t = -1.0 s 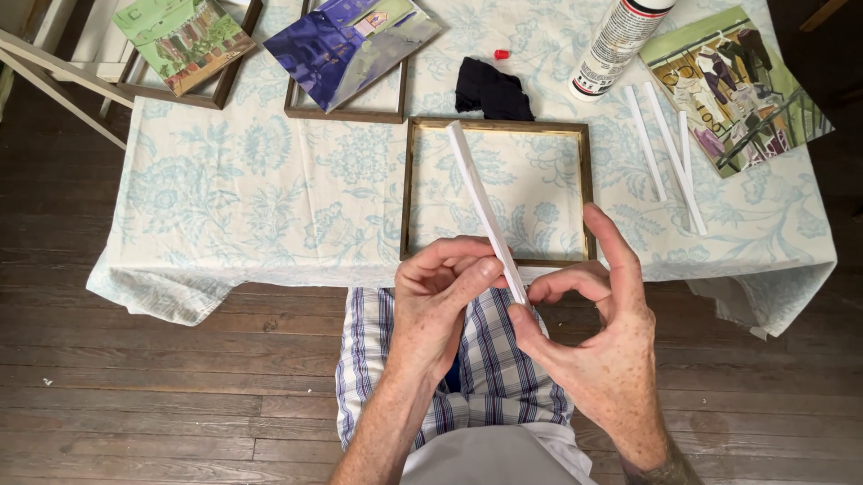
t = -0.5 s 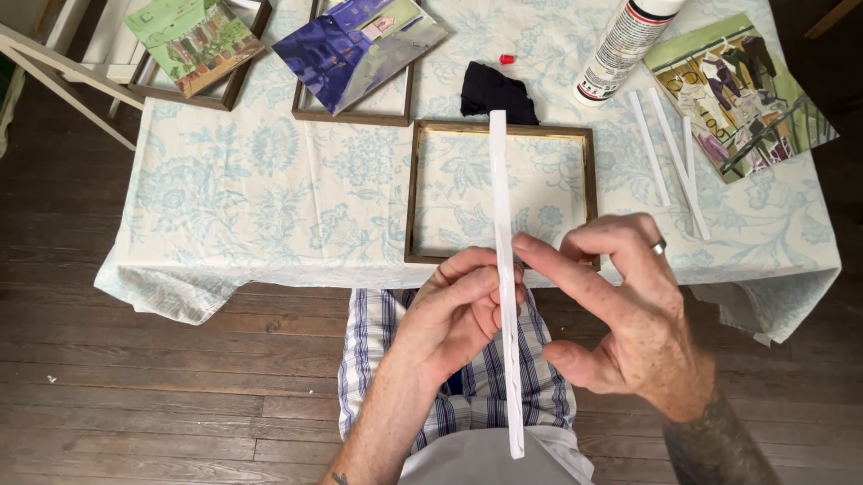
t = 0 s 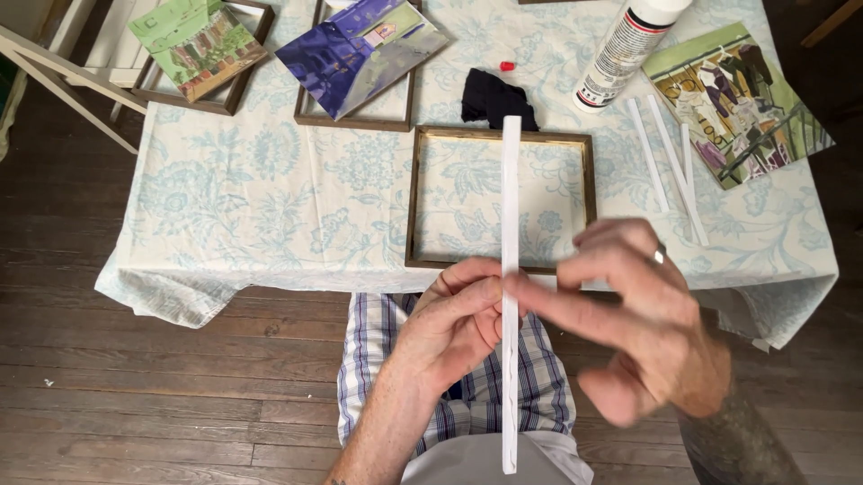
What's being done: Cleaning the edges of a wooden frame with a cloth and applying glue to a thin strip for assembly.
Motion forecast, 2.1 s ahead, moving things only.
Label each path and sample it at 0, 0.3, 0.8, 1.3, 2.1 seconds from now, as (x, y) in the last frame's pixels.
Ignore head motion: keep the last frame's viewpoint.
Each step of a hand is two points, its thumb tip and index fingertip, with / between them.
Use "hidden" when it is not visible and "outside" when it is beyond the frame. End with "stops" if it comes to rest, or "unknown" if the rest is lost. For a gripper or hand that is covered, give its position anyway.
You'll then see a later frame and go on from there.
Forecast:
right hand: (599, 392)/(526, 284) (603, 388)/(526, 294) (623, 387)/(540, 294) (640, 421)/(536, 317) (656, 451)/(531, 355)

